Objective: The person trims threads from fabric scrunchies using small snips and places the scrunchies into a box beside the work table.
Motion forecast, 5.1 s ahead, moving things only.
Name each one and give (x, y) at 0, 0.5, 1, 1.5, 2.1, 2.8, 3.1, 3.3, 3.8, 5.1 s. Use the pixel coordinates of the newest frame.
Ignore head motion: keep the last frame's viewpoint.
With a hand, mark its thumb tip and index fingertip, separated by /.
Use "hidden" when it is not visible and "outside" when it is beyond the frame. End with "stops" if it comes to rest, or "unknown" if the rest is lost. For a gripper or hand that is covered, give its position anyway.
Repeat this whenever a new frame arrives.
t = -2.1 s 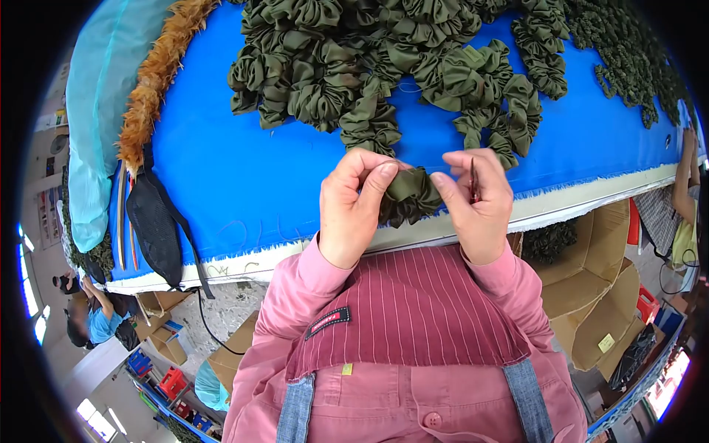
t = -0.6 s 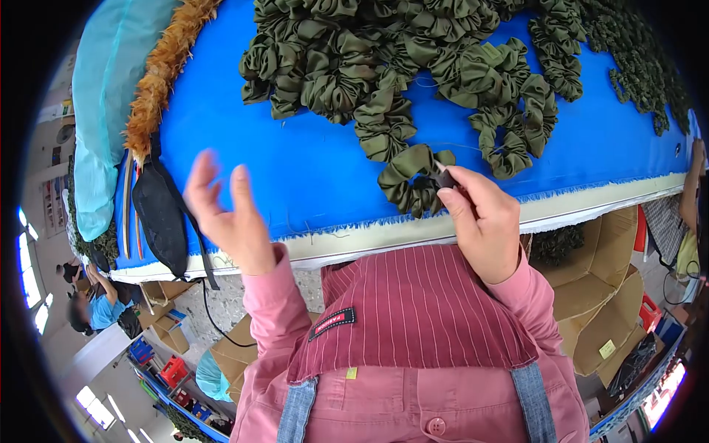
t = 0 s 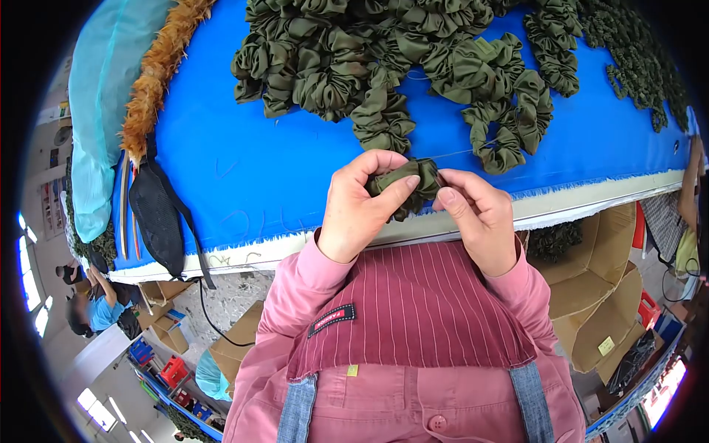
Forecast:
small black thread snips: (445, 186) (443, 193) (432, 188) (438, 189) (432, 201) (423, 198) (454, 206) (481, 190) (487, 244) (490, 175)
olive green fabric scrunchie: (408, 186) (405, 198) (403, 202) (394, 195) (396, 185) (398, 183) (396, 217) (416, 203) (433, 240) hidden
left hand: (409, 184)/(402, 168) (410, 191)/(410, 175) (411, 192)/(413, 178) (398, 199)/(397, 186) (388, 202)/(397, 200) (389, 205)/(398, 203) (390, 212)/(382, 188) (401, 206)/(375, 151) (414, 242)/(425, 184) (452, 157)/(445, 154)
right hand: (440, 197)/(440, 180) (437, 207)/(438, 187) (434, 200)/(438, 181) (439, 203)/(435, 186) (430, 216)/(430, 198) (426, 210)/(428, 194) (425, 212)/(438, 180) (418, 211)/(440, 170) (453, 254)/(453, 223) (485, 178)/(489, 156)

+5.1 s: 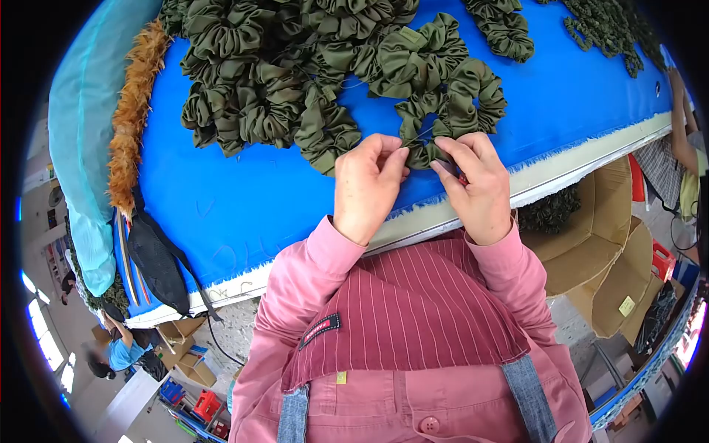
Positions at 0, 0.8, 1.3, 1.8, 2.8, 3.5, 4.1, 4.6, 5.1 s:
small black thread snips: (449, 165) (443, 164) (441, 164) (440, 162) (439, 172) (495, 157) (426, 186) stops
olive green fabric scrunchie: (427, 130) (418, 133) (418, 134) (418, 134) (402, 147) (406, 164) (382, 200) (370, 213) (374, 209)
left hand: (404, 156)/(397, 154) (388, 161)/(384, 163) (376, 169)/(374, 164) (388, 169)/(391, 160) (376, 205)/(377, 198) (384, 184)/(385, 173) (381, 202)/(374, 192) (361, 186)/(363, 179) (331, 182)/(328, 164)
right hand: (444, 169)/(442, 146) (437, 168)/(434, 145) (438, 169)/(435, 146) (438, 169)/(435, 147) (421, 180)/(420, 159) (452, 170)/(451, 158) (391, 212)/(387, 169) (394, 201)/(385, 162) (395, 195)/(389, 157)

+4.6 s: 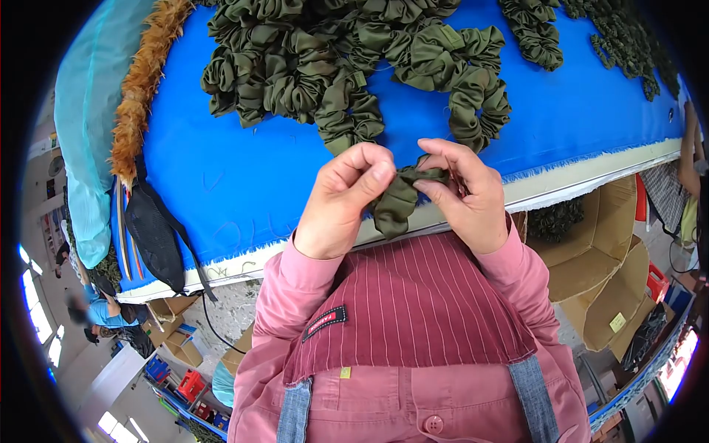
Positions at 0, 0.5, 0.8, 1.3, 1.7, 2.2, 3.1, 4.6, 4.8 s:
small black thread snips: (456, 181) (457, 176) (466, 171) (425, 198) (408, 187) (403, 180) (416, 174) (416, 189) (412, 190)
olive green fabric scrunchie: (401, 197) (404, 193) (409, 191) (398, 170) (393, 168) (394, 167) (387, 171) (380, 214) (380, 215)
left hand: (394, 168)/(396, 162) (365, 159)/(365, 141) (390, 184)/(394, 183) (379, 182)/(384, 183) (384, 191)/(382, 189) (383, 189)/(381, 188) (374, 195)/(351, 162) (376, 188)/(381, 184) (378, 189)/(383, 185)
right hand: (422, 188)/(420, 147) (423, 183)/(423, 143) (427, 176)/(431, 137) (425, 213)/(427, 179) (427, 197)/(418, 167) (428, 189)/(414, 164) (404, 193)/(397, 171) (416, 204)/(417, 184) (411, 210)/(415, 186)

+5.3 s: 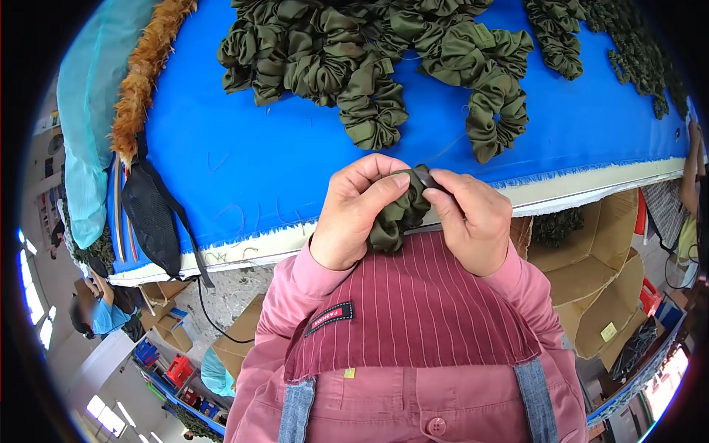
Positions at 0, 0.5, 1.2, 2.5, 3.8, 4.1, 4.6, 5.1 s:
small black thread snips: (429, 182) (432, 188) (424, 193) (468, 191) (525, 188) (470, 159) (555, 121) (466, 166)
olive green fabric scrunchie: (400, 208) (383, 179) (386, 171) (405, 201) hidden hidden hidden hidden
olive green fabric scrunchie: (496, 116) (496, 116) (496, 116) (496, 116) (490, 130) (451, 145) (451, 146) (455, 143)
left hand: (402, 178)/(410, 177) (388, 201)/(393, 191) (387, 201)/(396, 197) (355, 178)/(360, 133) (441, 144)/(446, 140) (427, 150)/(436, 152) (424, 153)/(431, 154) (427, 156)/(430, 153)
right hand: (433, 194)/(435, 176) (431, 204)/(430, 190) (423, 207)/(426, 186) (430, 224)/(438, 187) (493, 171)/(499, 143) (457, 163)/(452, 126) (525, 125)/(514, 110) (468, 186)/(472, 152)

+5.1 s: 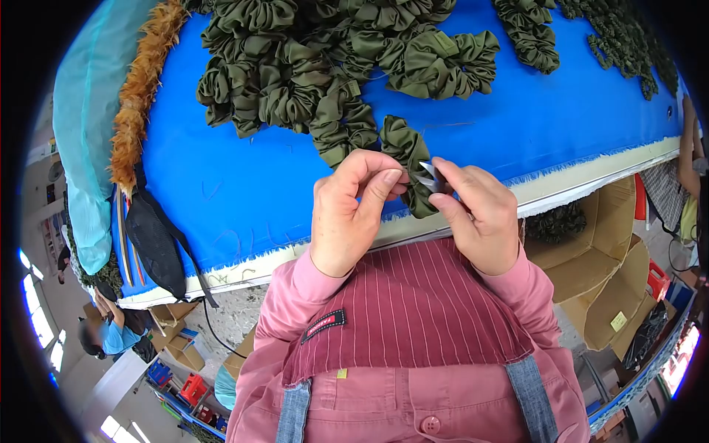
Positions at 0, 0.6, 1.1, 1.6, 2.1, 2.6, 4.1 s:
small black thread snips: (435, 179) (413, 185) (414, 185) (442, 186) (472, 160) (496, 173) (464, 171)
olive green fabric scrunchie: (409, 164) (405, 165) (402, 166) (418, 163) (444, 152) (451, 160) (426, 171)
right hand: (440, 199)/(440, 166) (419, 201)/(418, 176) (420, 201)/(419, 175) (458, 202)/(455, 174) (479, 182)/(482, 155) (474, 164)/(478, 150) (453, 173)/(448, 156)

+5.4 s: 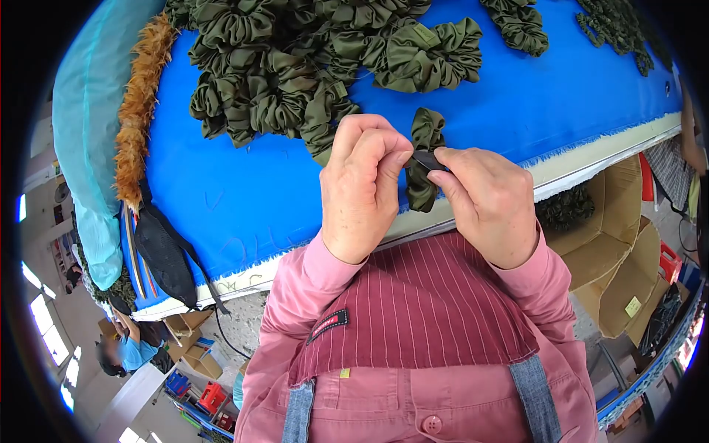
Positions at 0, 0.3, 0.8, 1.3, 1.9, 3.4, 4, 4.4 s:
small black thread snips: (429, 162) (428, 163) (487, 155) (439, 137) (491, 141) (515, 270) (616, 238) (602, 217)
olive green fabric scrunchie: (424, 158) (424, 158) (423, 159) (406, 158) (429, 143) (438, 260) (591, 231) hidden
left hand: (401, 154)/(405, 149) (398, 153)/(405, 147) (264, 237)/(256, 232) (231, 245)/(221, 238) (435, 179)/(417, 124) (251, 199)/(205, 182) (277, 304)/(274, 306) (264, 295)/(254, 295)
right hand: (442, 178)/(444, 161) (441, 176)/(442, 162) (455, 164)/(463, 137) (428, 141)/(430, 127) (456, 155)/(466, 130) (470, 243)/(473, 238) (613, 222)/(607, 221) (597, 203)/(592, 200)

